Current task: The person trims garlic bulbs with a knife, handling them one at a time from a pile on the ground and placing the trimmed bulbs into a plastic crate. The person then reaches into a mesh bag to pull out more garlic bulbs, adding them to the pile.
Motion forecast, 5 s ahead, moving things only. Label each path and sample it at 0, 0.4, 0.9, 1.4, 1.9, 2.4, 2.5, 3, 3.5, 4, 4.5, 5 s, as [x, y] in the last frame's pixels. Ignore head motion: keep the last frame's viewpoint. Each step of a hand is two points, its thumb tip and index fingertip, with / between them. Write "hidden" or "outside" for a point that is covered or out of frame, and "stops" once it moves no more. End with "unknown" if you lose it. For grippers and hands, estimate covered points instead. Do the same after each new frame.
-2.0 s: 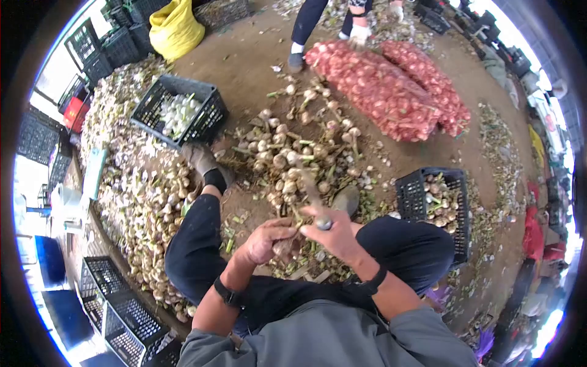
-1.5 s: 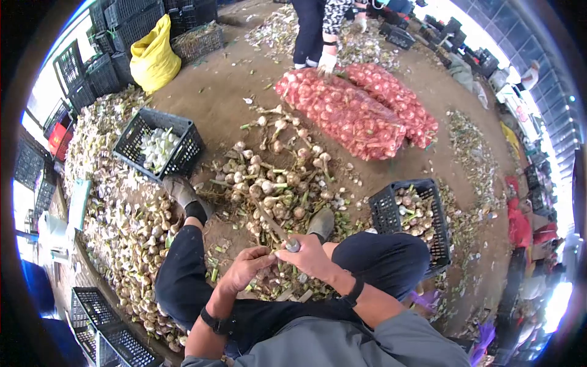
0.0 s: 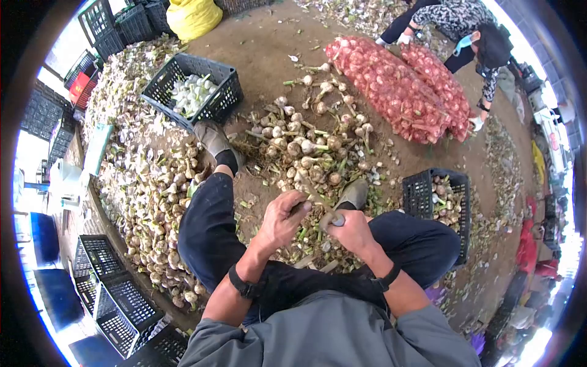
knife with wooden handle: [329, 211] [334, 194] [342, 197] [329, 212] [331, 217] [333, 218] [331, 218] [340, 210] [347, 201] [356, 189] [349, 191] [335, 180]
garlic bulb: [295, 210] [307, 222] [270, 193] hidden hidden hidden hidden hidden hidden hidden hidden hidden
green tie string: hidden hidden hidden hidden [312, 188] [312, 188] [312, 188] [312, 188] [312, 188] [316, 174] [316, 181] [313, 179]
left hand: [309, 206]/[307, 200] [319, 215]/[319, 220] [275, 187]/[275, 190] [136, 231]/[138, 227] [122, 197]/[126, 195] [194, 195]/[199, 190] [197, 196]/[205, 197] [247, 191]/[253, 193] [310, 193]/[306, 183] [326, 169]/[317, 161] [323, 185]/[318, 188] [320, 184]/[316, 188]
right hand: [327, 225]/[333, 223] [329, 218]/[323, 205] [333, 228]/[335, 228] [321, 221]/[330, 221] [322, 227]/[332, 225] [326, 231]/[332, 230] [325, 229]/[331, 229] [325, 227]/[330, 224] [335, 208]/[336, 213] [359, 195]/[356, 207] [348, 195]/[356, 207] [335, 180]/[346, 186]

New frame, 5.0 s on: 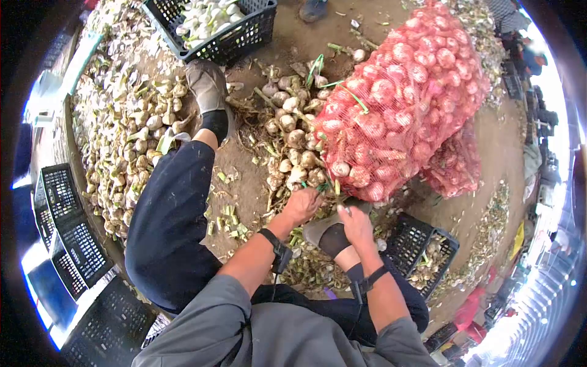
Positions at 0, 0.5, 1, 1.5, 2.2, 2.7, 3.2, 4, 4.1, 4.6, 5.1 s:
knife with wooden handle: [339, 204] [338, 202] [346, 225] [344, 226] [328, 252] [325, 252] [344, 263] [390, 287] [398, 299] [468, 364] [414, 313]
green tie string: [315, 187] [319, 202] [301, 210] [263, 155] [261, 167] [275, 184] [276, 206] [315, 230] [312, 248] [306, 248] [306, 248]
left hand: [321, 198]/[313, 199] [321, 212]/[314, 212] [306, 227]/[301, 223] [263, 157]/[267, 162] [247, 173]/[253, 175] [257, 192]/[257, 198] [281, 224]/[275, 212] [315, 271]/[308, 263] [310, 278]/[307, 268] [299, 248]/[293, 245] [312, 244]/[308, 239]
right hand: [340, 207]/[348, 215] [341, 205]/[347, 214] [349, 229]/[350, 238] [349, 235]/[344, 251] [331, 260]/[315, 272] [328, 262]/[315, 271] [333, 268]/[329, 276] [365, 293]/[366, 291] [368, 308]/[372, 302] outside/[448, 365] [411, 323]/[412, 321]

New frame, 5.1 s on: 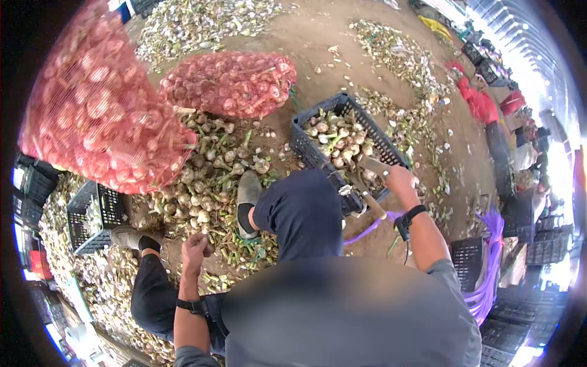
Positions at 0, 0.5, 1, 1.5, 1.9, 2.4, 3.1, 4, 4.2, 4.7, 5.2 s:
knife with wooden handle: [380, 169] [370, 190] [368, 165] [228, 99] [216, 122] [258, 99] [263, 116] [197, 236] [194, 248] [217, 209] [196, 259]
large garlic bulb: hidden hidden hidden hidden hidden hidden [232, 151] [188, 238] [188, 235] [184, 249] [182, 247]
left hand: [204, 236]/[207, 236] [210, 225]/[212, 235] [196, 226]/[201, 236] [171, 229]/[180, 229] [182, 223]/[187, 224] [234, 182]/[231, 172] [219, 165]/[220, 158] [202, 240]/[193, 231] [200, 243]/[196, 237] [197, 254]/[190, 242] [187, 262]/[185, 245]
right hand: [390, 177]/[392, 174] [376, 199]/[383, 195] [393, 166]/[389, 168] [237, 121]/[234, 117] [211, 145]/[216, 139] [250, 111]/[254, 112] [250, 131]/[256, 128] [204, 248]/[213, 240] [210, 253]/[212, 246] [227, 221]/[228, 213] [212, 256]/[207, 247]

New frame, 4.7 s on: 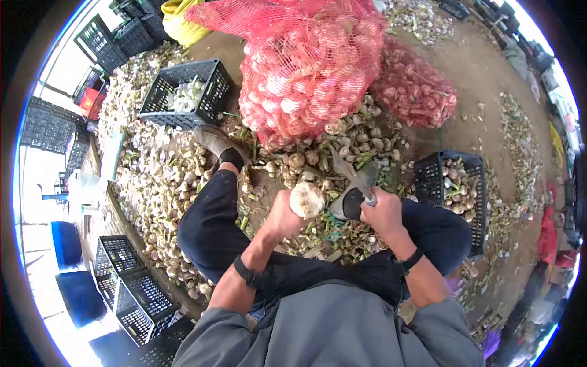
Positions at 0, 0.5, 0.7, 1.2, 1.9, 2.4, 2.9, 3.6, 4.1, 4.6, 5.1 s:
knife with wooden handle: [360, 185] [317, 220] [321, 216] [343, 187] [421, 156] [388, 167] [381, 169] [438, 157] [495, 157] [450, 156] [343, 199]
large garlic bulb: [306, 200] [312, 200] [309, 200] [316, 206] [314, 211] [307, 201] [299, 196] [305, 196] [315, 206] [326, 186] [301, 196]
left hand: [318, 214]/[318, 199] [310, 218]/[313, 199] [316, 233]/[318, 213] [327, 230]/[322, 201] [325, 230]/[319, 198] [319, 217]/[308, 189] [307, 205]/[297, 182] [309, 208]/[304, 184] [316, 217]/[315, 194] [331, 203]/[323, 170] [309, 205]/[305, 184]
right hand: [362, 203]/[366, 197] [337, 228]/[339, 217] [339, 225]/[341, 214] [334, 205]/[339, 203] [395, 165]/[395, 166] [373, 181]/[375, 181] [362, 182]/[367, 182] [423, 161]/[423, 163] [494, 152]/[493, 155] [439, 172]/[439, 168] [334, 214]/[341, 218]

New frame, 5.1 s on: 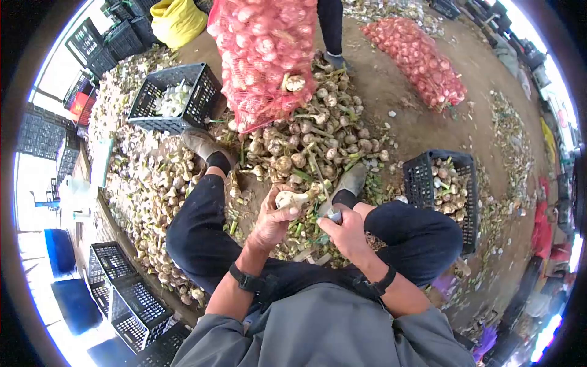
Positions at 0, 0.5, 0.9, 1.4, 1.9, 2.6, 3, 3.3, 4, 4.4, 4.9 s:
knife with wooden handle: [330, 204] [337, 200] [328, 183] [330, 182] [306, 198] [295, 197] [315, 188] [320, 182] [342, 178] [319, 184] [325, 183]
large garlic bulb: [287, 201] [269, 191] [258, 198] [250, 193] [186, 221] [147, 258] hidden hidden hidden hidden hidden
garlic bulb: hidden hidden hidden hidden hidden hidden hidden hidden [245, 225] [288, 204] [299, 203]
left hand: [295, 210]/[291, 189] [261, 187]/[274, 178] [261, 208]/[266, 183] [270, 209]/[248, 176] [187, 228]/[194, 211] [148, 256]/[149, 256] [112, 228]/[117, 228] [190, 159]/[193, 160] [250, 237]/[245, 233] [280, 194]/[284, 199] [313, 214]/[305, 200]
right hand: [321, 219]/[329, 222] [327, 218]/[333, 222] [311, 200]/[312, 200] [311, 201]/[312, 202] [292, 212]/[295, 212] [284, 211]/[286, 210] [301, 203]/[302, 201] [305, 197]/[307, 194] [326, 189]/[329, 187] [308, 197]/[312, 197] [312, 196]/[311, 196]

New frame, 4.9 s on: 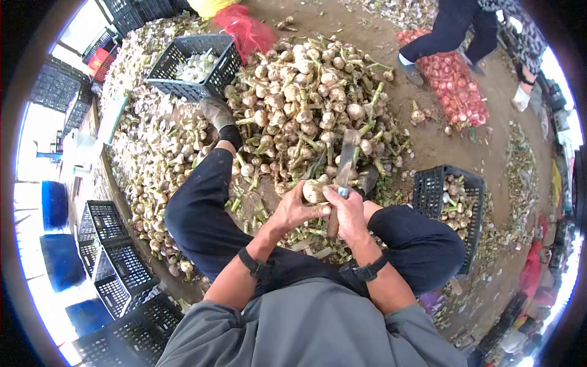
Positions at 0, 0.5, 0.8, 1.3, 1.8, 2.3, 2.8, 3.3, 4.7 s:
knife with wooden handle: [345, 175] [307, 208] [306, 213] [347, 188] [354, 176] [335, 192] [341, 186] [356, 176] [316, 209]
garlic bulb: [314, 191] [302, 191] [296, 196] [292, 180] [302, 203] [301, 188] [258, 167] hidden hidden
left hand: [326, 204]/[320, 189] [312, 206]/[309, 205] [309, 215]/[308, 209] [293, 191]/[304, 180] [308, 202]/[314, 198] [317, 194]/[311, 189] [271, 172]/[270, 161] [249, 175]/[247, 173] [318, 213]/[312, 212]
right hand: [330, 185]/[328, 186] [321, 224]/[325, 215] [325, 219]/[329, 213] [330, 201]/[330, 205] [334, 191]/[334, 195] [326, 204]/[331, 203] [335, 206]/[339, 204] [347, 187]/[348, 190] [327, 219]/[332, 217]

